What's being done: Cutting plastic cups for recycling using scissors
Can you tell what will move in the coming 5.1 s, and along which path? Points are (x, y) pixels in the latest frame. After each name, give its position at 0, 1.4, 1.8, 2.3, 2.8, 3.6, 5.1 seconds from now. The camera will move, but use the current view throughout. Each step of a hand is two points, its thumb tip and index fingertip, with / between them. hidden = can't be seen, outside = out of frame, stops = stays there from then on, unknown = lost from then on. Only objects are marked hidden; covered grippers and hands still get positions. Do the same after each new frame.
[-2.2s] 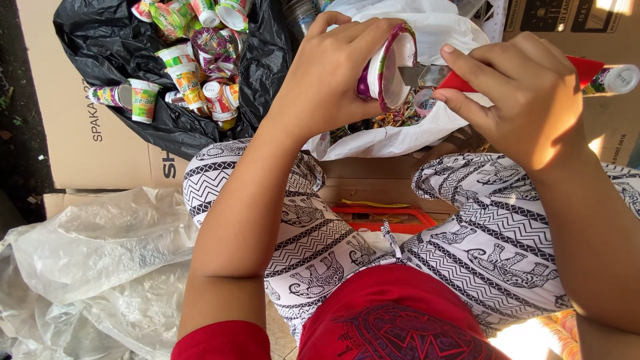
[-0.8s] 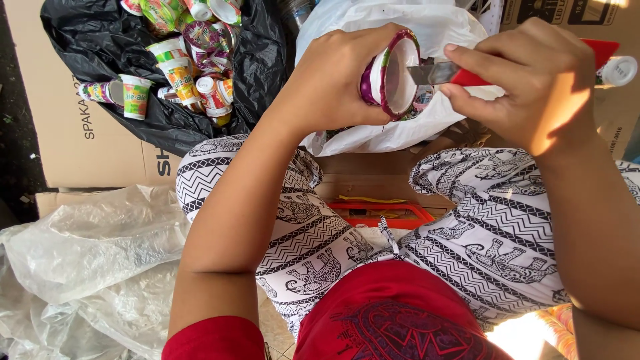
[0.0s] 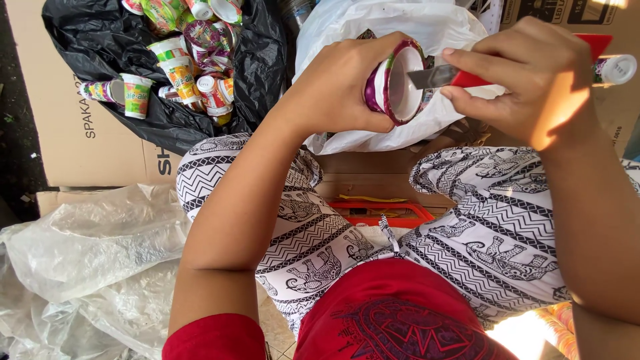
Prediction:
purple ale-ale plastic cup: (394, 82) (427, 78) (464, 26) (447, 36) (411, 21) (410, 35) (402, 27)
red utility knife: (506, 67) (514, 53) (554, 49) (518, 66) (465, 134) (459, 144) (452, 138)
left hand: (387, 125)/(405, 55) (425, 120)/(445, 34) (411, 18)/(419, 1) (427, 47)/(453, 56) (401, 32)/(432, 26) (408, 58)/(412, 44) (415, 50)/(412, 27)
right hand: (448, 83)/(453, 53) (458, 70)/(461, 38) (507, 26)/outside (484, 56)/(500, 25) (469, 102)/(453, 100) (459, 96)/(438, 108) (452, 97)/(433, 105)

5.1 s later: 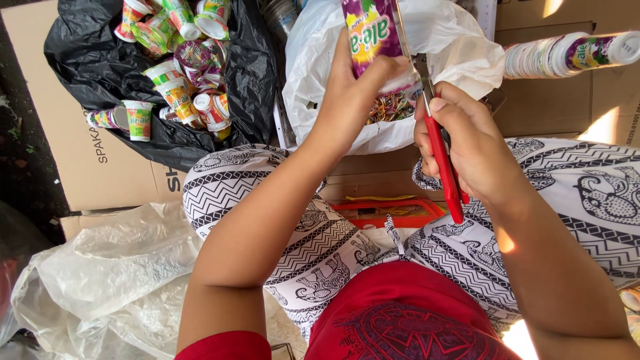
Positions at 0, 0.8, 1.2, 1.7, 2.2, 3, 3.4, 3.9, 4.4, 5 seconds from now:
purple ale-ale plastic cup: (376, 40) (384, 41) (380, 37) (373, 33) (364, 26) (378, 26) (366, 25) (372, 33) (360, 24) (371, 29)
red utility knife: (440, 145) (441, 144) (439, 141) (437, 136) (431, 135) (443, 124) (434, 130) stops
left hand: (391, 63)/(388, 38) (381, 46)/(385, 19) (378, 40)/(379, 18) (374, 38)/(361, 16) (371, 31)/(350, 7) (386, 39)/(376, 24) (373, 37)/(351, 8) (384, 44)/(358, 16) (376, 33)/(337, 8) (379, 39)/(348, 5)
right hand: (435, 105)/(417, 114) (436, 101)/(419, 112) (433, 99)/(418, 114) (428, 90)/(416, 104) (423, 93)/(410, 105) (439, 82)/(424, 95) (429, 88)/(413, 101) (428, 87)/(412, 98) (423, 92)/(408, 105) (425, 89)/(407, 100)

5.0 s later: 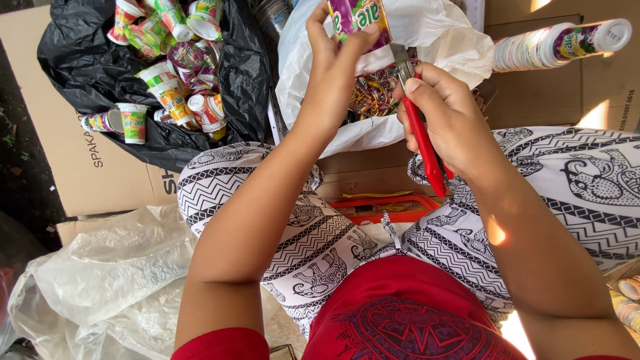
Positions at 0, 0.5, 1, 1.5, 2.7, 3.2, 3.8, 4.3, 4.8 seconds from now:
purple ale-ale plastic cup: (359, 26) (364, 23) (359, 21) (364, 24) (354, 24) (369, 26) (358, 22) (341, 18) (360, 37)
red utility knife: (421, 125) (428, 119) (429, 122) (427, 119) (421, 116) (426, 109) (425, 118) (420, 127) (415, 132)
left hand: (367, 35)/(336, 3) (369, 40)/(346, 5) (369, 34)/(328, 1) (379, 42)/(329, 1) (377, 35)/(306, 2) (369, 41)/outside (372, 27)/outside (351, 17)/(311, 2) (387, 52)/outside
right hand: (414, 83)/(397, 95) (422, 80)/(405, 93) (420, 82)/(405, 96) (418, 79)/(406, 92) (414, 78)/(402, 91) (423, 69)/(408, 84) (418, 77)/(405, 88) (410, 87)/(398, 101) (406, 85)/(393, 100)

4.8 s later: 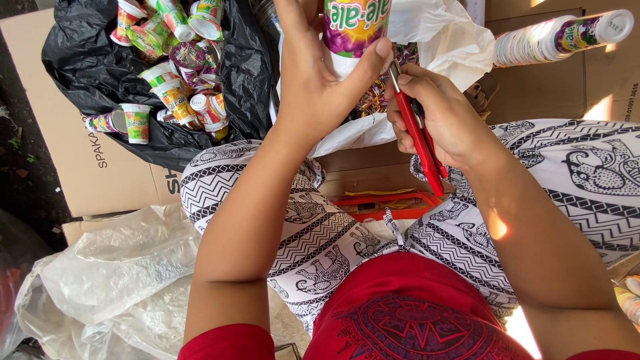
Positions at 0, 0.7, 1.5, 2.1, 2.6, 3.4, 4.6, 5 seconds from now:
purple ale-ale plastic cup: (356, 30) (351, 19) (357, 21) (349, 20) (350, 19) (361, 22) (350, 16) (355, 15)
red utility knife: (414, 127) (414, 111) (417, 108) (414, 111) (414, 111) (423, 108) (414, 112) (422, 106)
left hand: (384, 45)/outside (366, 27)/outside (377, 36)/outside (368, 21)/outside (359, 17)/outside (361, 21)/(360, 8) (368, 19)/outside (355, 20)/outside
right hand: (404, 79)/(392, 95) (409, 72)/(393, 87) (409, 66)/(398, 83) (408, 71)/(396, 87) (408, 72)/(398, 85) (417, 62)/(403, 81) (405, 70)/(395, 87) (415, 62)/(403, 78)

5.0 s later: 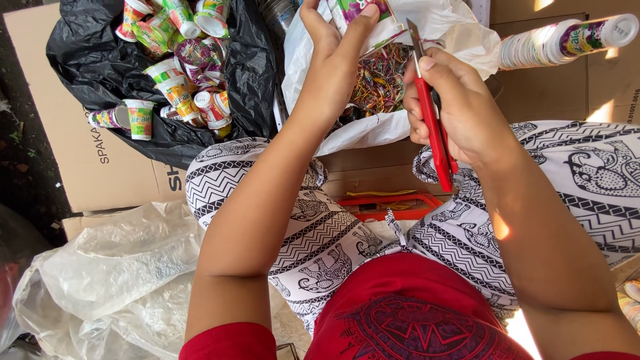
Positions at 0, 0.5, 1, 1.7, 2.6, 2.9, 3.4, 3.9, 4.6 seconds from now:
purple ale-ale plastic cup: (364, 14) (361, 15) (365, 18) (374, 22) (368, 23) (367, 24) (365, 21) (366, 19) (359, 17)
red utility knife: (429, 107) (427, 109) (425, 107) (437, 95) (430, 108) (431, 107) (426, 108) (430, 108) (423, 109)
left hand: (365, 19)/outside (371, 18)/outside (380, 24)/outside (361, 17)/outside (359, 23)/(359, 1) (356, 25)/(355, 4) (365, 29)/outside (372, 25)/outside (375, 26)/outside
right hand: (424, 63)/(411, 79) (421, 66)/(406, 83) (419, 63)/(408, 81) (444, 49)/(421, 60) (423, 66)/(405, 78) (425, 64)/(406, 77) (419, 64)/(404, 78) (423, 63)/(408, 79) (416, 67)/(404, 81)

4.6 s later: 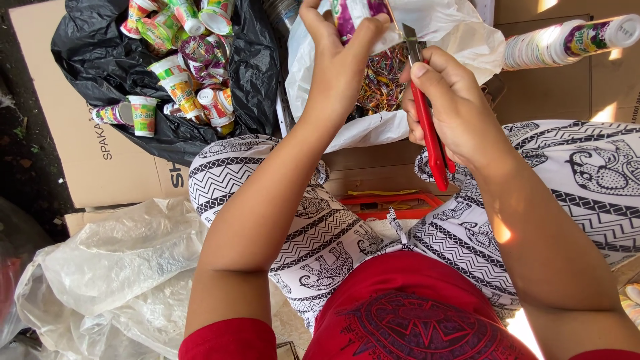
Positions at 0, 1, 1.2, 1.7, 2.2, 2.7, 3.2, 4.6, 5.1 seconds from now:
purple ale-ale plastic cup: (361, 17) (364, 32) (359, 24) (367, 17) (367, 18) (368, 17) (368, 19) (356, 15) (359, 17)
red utility knife: (424, 109) (438, 93) (433, 94) (416, 107) (416, 110) (416, 109) (416, 109) (410, 105) (411, 103)
left hand: (377, 26)/outside (339, 14)/(377, 9) (333, 24)/(374, 10) (350, 27)/outside (355, 28)/outside (357, 27)/outside (357, 28)/outside (347, 20)/outside (357, 27)/outside
right hand: (417, 66)/(406, 80) (433, 60)/(411, 55) (422, 63)/(412, 65) (425, 56)/(398, 77) (416, 62)/(402, 80) (417, 61)/(400, 77) (417, 59)/(399, 76) (411, 55)/(395, 74) (415, 50)/(396, 67)

